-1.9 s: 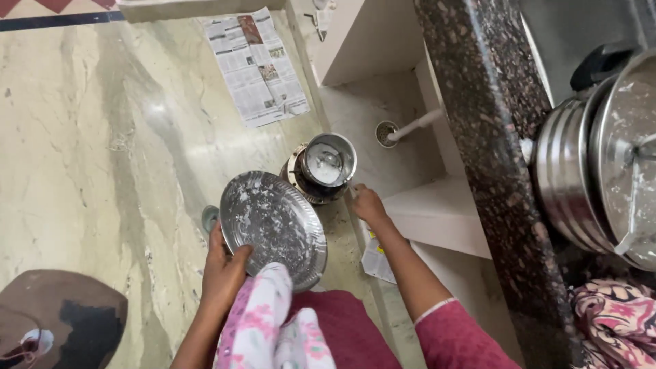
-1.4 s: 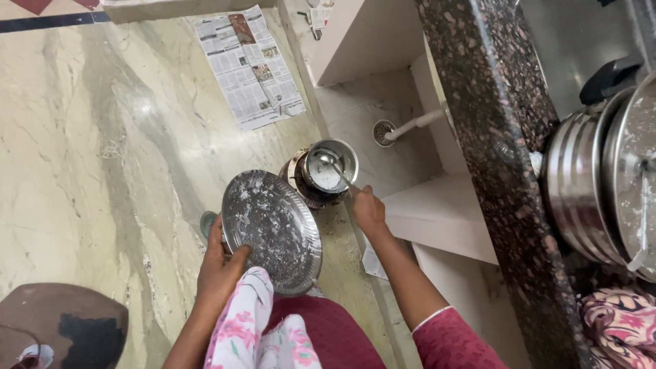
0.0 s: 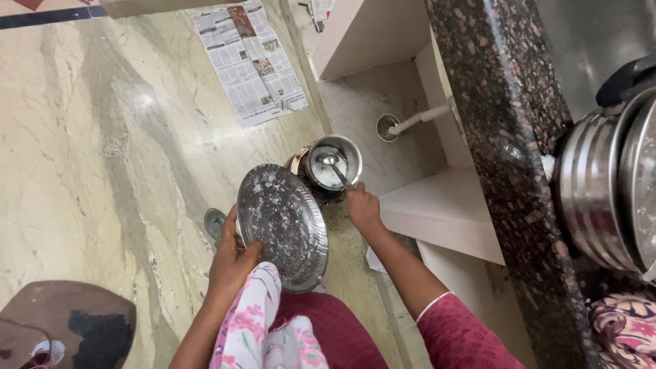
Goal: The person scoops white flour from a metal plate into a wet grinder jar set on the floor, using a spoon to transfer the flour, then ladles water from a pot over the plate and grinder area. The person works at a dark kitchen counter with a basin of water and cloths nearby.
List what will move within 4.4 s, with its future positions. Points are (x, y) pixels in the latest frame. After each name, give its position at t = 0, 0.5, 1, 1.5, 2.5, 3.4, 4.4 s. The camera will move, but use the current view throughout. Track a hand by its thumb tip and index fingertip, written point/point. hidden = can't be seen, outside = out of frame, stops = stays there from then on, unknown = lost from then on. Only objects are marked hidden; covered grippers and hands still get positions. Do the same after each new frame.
right hand: (351, 194)/(350, 189) (365, 196)/(360, 192) (366, 194)/(362, 190) (353, 198)/(353, 196) (363, 187)/(358, 182) (355, 186)/(353, 181) (357, 186)/(356, 183)

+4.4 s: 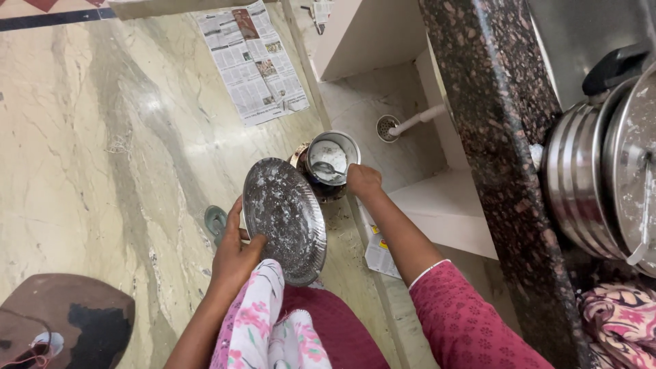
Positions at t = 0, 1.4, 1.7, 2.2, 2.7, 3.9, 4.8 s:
round embossed metal plate: (284, 221) (281, 218) (281, 219) (284, 220) (279, 218) (278, 219) (266, 221)
long-handled steel ladle: (342, 174) (343, 192) (342, 190) (348, 174) (343, 178) (348, 177) (339, 189)
left hand: (261, 238)/(240, 195) (258, 236)/(237, 193) (259, 237)/(236, 194) (261, 236)/(242, 193) (258, 237)/(237, 195) (256, 237)/(233, 196) (246, 241)/(223, 200)
right hand: (355, 180)/(354, 178) (356, 195)/(357, 197) (354, 194)/(355, 197) (357, 185)/(355, 184) (355, 192)/(352, 189) (362, 189)/(356, 184) (351, 200)/(349, 198)

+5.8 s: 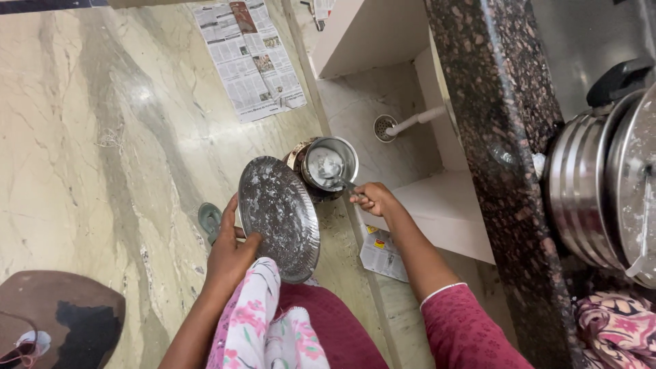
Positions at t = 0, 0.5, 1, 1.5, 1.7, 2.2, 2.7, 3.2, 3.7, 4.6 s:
round embossed metal plate: (279, 219) (281, 219) (279, 218) (280, 223) (280, 223) (280, 224) (280, 224) (288, 226) (292, 226) (286, 226)
long-handled steel ladle: (348, 186) (353, 172) (347, 181) (351, 184) (347, 180) (348, 180) (355, 192) (356, 192) (341, 177) (356, 181)
left hand: (257, 236)/(235, 192) (259, 236)/(236, 193) (259, 235)/(236, 193) (257, 237)/(236, 196) (258, 238)/(236, 196) (258, 239)/(235, 198) (258, 240)/(236, 200) (267, 242)/(247, 198) (270, 240)/(250, 196) (264, 238)/(241, 197)
right hand: (357, 193)/(353, 196) (368, 192)/(362, 183) (362, 197)/(357, 191) (363, 194)/(357, 197) (357, 195)/(352, 190) (365, 197)/(362, 192) (372, 211)/(371, 216) (373, 220)/(376, 214) (356, 194)/(349, 181) (367, 199)/(362, 183)

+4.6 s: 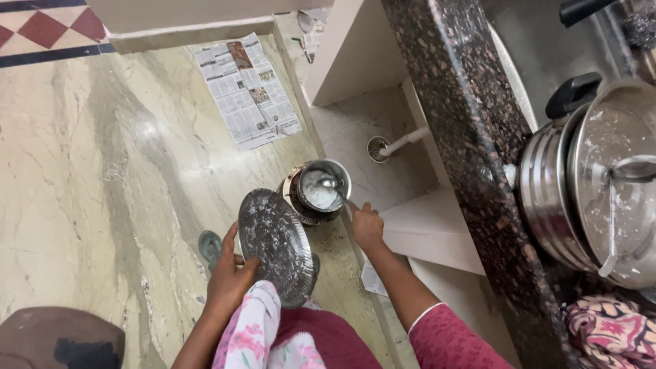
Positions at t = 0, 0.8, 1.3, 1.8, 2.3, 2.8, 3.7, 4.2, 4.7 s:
right hand: (357, 216)/(351, 202) (353, 209)/(353, 208) (351, 211)/(350, 209) (345, 213)/(346, 212) (349, 198)/(351, 199) (354, 204)/(349, 201) (346, 211)/(345, 210) (350, 217)/(345, 212) (352, 217)/(345, 209)

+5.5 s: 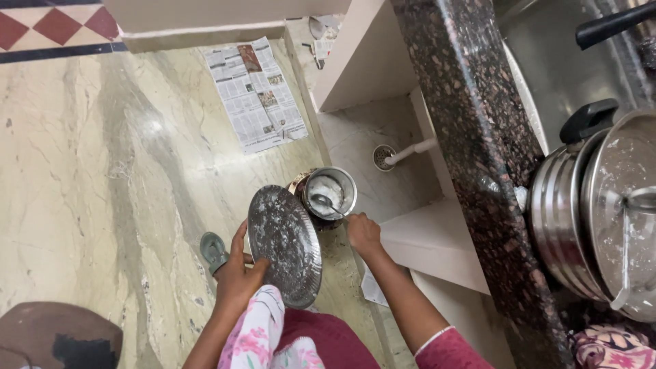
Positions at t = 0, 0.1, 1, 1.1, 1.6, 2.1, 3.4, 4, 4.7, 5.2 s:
round embossed metal plate: (284, 246) (284, 247) (288, 245) (288, 248) (289, 252) (296, 269) (283, 262) (286, 260) (293, 259) (353, 283)
long-handled steel ladle: (339, 213) (343, 207) (342, 212) (342, 210) (343, 213) (350, 219) (360, 213) (362, 230) (365, 250) (435, 317)
left hand: (264, 260)/(242, 219) (263, 260)/(242, 220) (269, 260)/(245, 218) (268, 261)/(243, 220) (268, 265)/(245, 224) (274, 281)/(251, 236) (260, 281)/(237, 234) (265, 278)/(242, 231) (271, 282)/(246, 235) (289, 311)/(288, 278)
right hand: (354, 224)/(351, 221) (355, 222)/(353, 218) (352, 219)/(355, 221) (353, 216)/(355, 217) (354, 226)/(354, 225) (364, 238)/(356, 222) (372, 234)/(369, 229) (380, 260)/(373, 243) (392, 285)/(383, 271) outside/(457, 359)

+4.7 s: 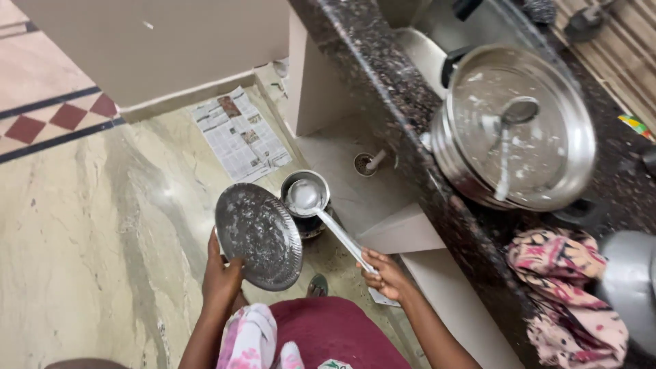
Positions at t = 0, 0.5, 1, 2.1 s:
round embossed metal plate: (258, 237) (305, 240) hidden (652, 364)
long-handled steel ladle: (336, 230) (380, 255) (531, 343) outside
left hand: (241, 257)/(215, 222) (247, 266)/(245, 242) unknown
right hand: (365, 254)/(358, 246) (436, 313)/(413, 291) outside outside

